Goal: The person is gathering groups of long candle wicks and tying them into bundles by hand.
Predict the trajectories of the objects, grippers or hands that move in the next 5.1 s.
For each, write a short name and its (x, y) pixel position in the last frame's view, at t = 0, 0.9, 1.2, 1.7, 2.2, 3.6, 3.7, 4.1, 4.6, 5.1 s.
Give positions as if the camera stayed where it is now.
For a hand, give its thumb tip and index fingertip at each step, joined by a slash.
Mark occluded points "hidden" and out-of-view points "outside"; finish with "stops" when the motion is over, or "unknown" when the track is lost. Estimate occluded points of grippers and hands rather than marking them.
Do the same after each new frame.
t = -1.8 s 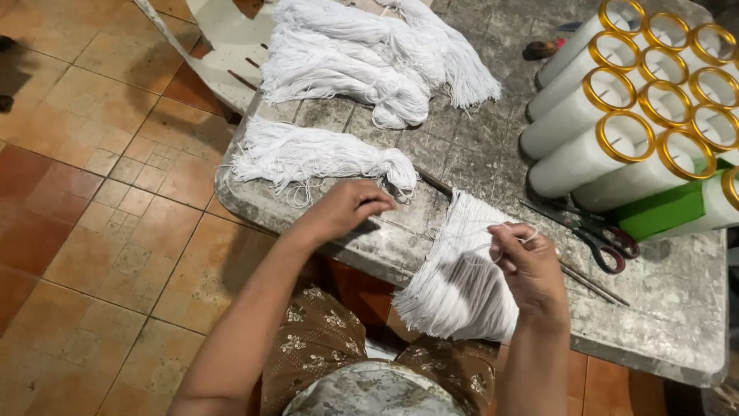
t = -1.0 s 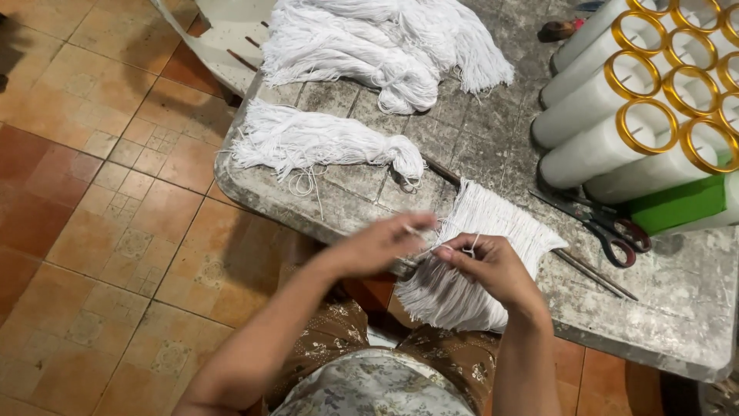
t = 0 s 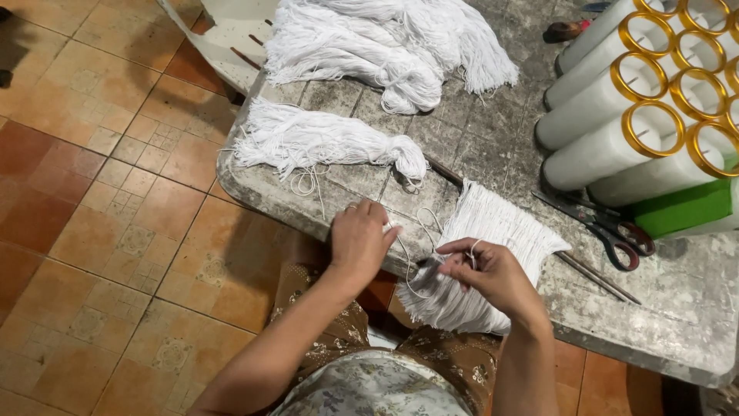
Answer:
small bunch of white wick strands: (427, 254) (442, 238) (441, 237) (438, 238) (432, 236) (429, 233) (429, 232) (429, 231) (500, 225) (483, 217)
left hand: (396, 237)/(382, 230) (443, 239)/(434, 239) (443, 239)/(434, 239) (439, 243)/(431, 241) (431, 228)/(426, 223) (424, 226)/(419, 230) (422, 223)/(419, 228) (424, 221)/(420, 224) (422, 239)/(436, 245) (357, 217)/(360, 214)
right hand: (448, 278)/(443, 254) (446, 239)/(443, 232) (446, 241)/(441, 232) (444, 233)/(436, 225) (443, 236)/(438, 234) (433, 237)/(433, 240) (432, 236)/(433, 239) (432, 234)/(432, 238) (551, 193)/(543, 207) (598, 214)/(593, 218)

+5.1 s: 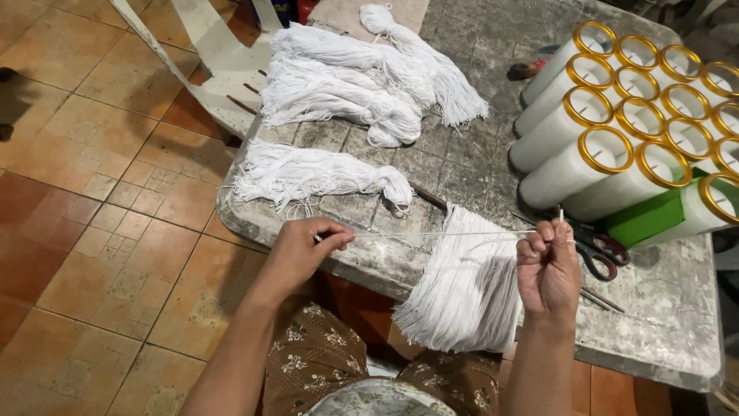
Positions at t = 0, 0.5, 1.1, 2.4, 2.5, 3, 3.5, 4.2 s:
small bunch of white wick strands: (462, 233) (433, 226) (443, 236) (442, 242) (440, 241) (438, 245) (425, 257) (419, 261)
left hand: (349, 240)/(351, 237) (337, 201)/(337, 199) (399, 213)/(395, 208) (439, 269)/(426, 266) (443, 247)/(434, 242) (438, 249)/(437, 239) (422, 241)/(420, 246) (411, 228)/(409, 236)
right hand: (564, 226)/(559, 230) (531, 236)/(528, 239) (481, 219)/(482, 216) (443, 235)/(445, 235) (436, 239)/(441, 238) (441, 243)/(440, 250) (433, 245)/(432, 251) (431, 251)/(429, 253)

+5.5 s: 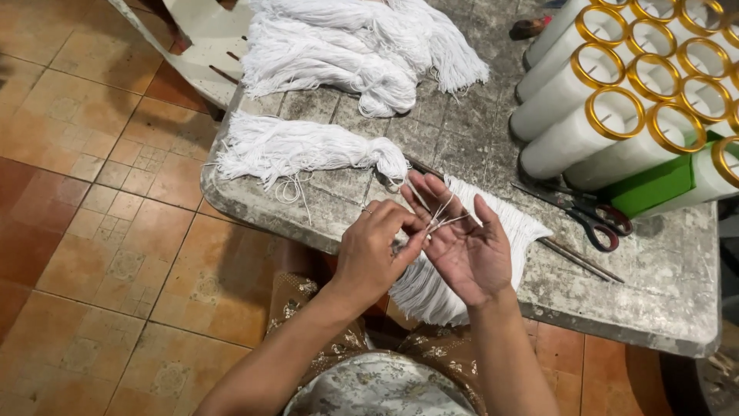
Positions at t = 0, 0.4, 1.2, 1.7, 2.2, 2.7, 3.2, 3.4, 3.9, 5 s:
small bunch of white wick strands: (436, 222) (425, 224) (405, 222) (416, 221) (469, 235) (470, 232) (403, 218) (404, 221) stops
left hand: (424, 237)/(417, 232) (420, 234)/(417, 230) (395, 243)/(395, 235) (410, 211)/(411, 199) (362, 229)/(366, 236) (396, 207)/(403, 209) (374, 235)/(374, 229) (376, 235)/(369, 230) (391, 217)/(380, 215) (388, 212)/(391, 204)
right hand: (482, 195)/(429, 176) (439, 201)/(421, 198) (411, 219)/(400, 215) (405, 228)/(410, 223) (543, 200)/(538, 209) (523, 200)/(516, 204) (393, 218)/(397, 217) (393, 217)/(397, 214) (391, 221)/(392, 216) (398, 227)/(401, 222)

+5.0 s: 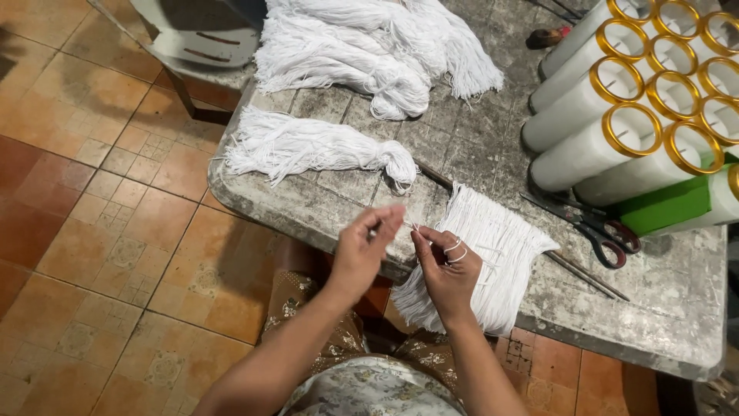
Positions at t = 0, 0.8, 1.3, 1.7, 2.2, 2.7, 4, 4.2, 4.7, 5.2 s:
small bunch of white wick strands: (418, 232) (418, 241) (419, 243) (418, 242) (423, 249) (455, 247) (462, 216) (455, 214) (391, 215) (422, 258)
left hand: (403, 220)/(406, 211) (412, 231)/(411, 222) (412, 230)/(412, 222) (413, 233)/(410, 224) (420, 265)/(420, 266) (386, 253)/(391, 254) (327, 208)/(326, 207) (324, 206)/(325, 205) (382, 223)/(382, 219) (420, 248)/(424, 240)
right hand: (411, 234)/(414, 230) (406, 243)/(407, 240) (407, 246)/(407, 241) (406, 246)/(405, 243) (421, 262)/(398, 238) (503, 209)/(504, 221) (544, 210)/(544, 222) (518, 215)/(527, 220) (391, 218)/(392, 208) (439, 251)/(438, 248)

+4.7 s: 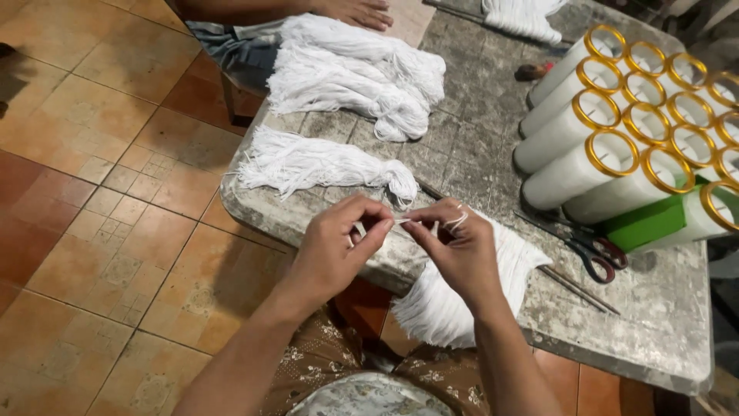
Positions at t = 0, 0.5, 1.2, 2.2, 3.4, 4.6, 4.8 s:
small bunch of white wick strands: (402, 221) (432, 257) (454, 245) (437, 243) (426, 249) (496, 247) (461, 235)
left hand: (395, 227)/(394, 224) (431, 246)/(435, 240) (461, 263)/(450, 250) (424, 226)/(425, 230) (425, 244)/(416, 244) (370, 217)/(375, 210) (373, 196)/(383, 185)
right hand: (402, 224)/(403, 214) (447, 252)/(446, 250) (450, 240)/(456, 233) (444, 239)/(442, 245) (426, 248)/(425, 241) (531, 225)/(532, 221) (498, 213)/(482, 215)

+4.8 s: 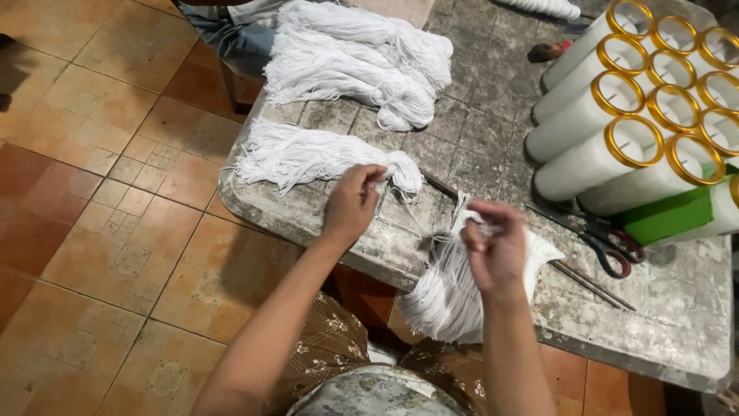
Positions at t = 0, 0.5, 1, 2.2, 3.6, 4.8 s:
small bunch of white wick strands: (464, 231) (417, 206) (492, 353) (368, 244) (413, 251) (449, 241)
left hand: (372, 189)/(382, 178) (375, 185)/(394, 177) (407, 198)/(430, 187) (335, 225)/(339, 219) (409, 256)/(407, 237) (381, 258)/(393, 261)
right hand: (503, 208)/(486, 210) (418, 209)/(423, 207) (469, 320)/(477, 307) (358, 250)/(366, 249) (400, 260)/(400, 255) (480, 226)/(483, 232)

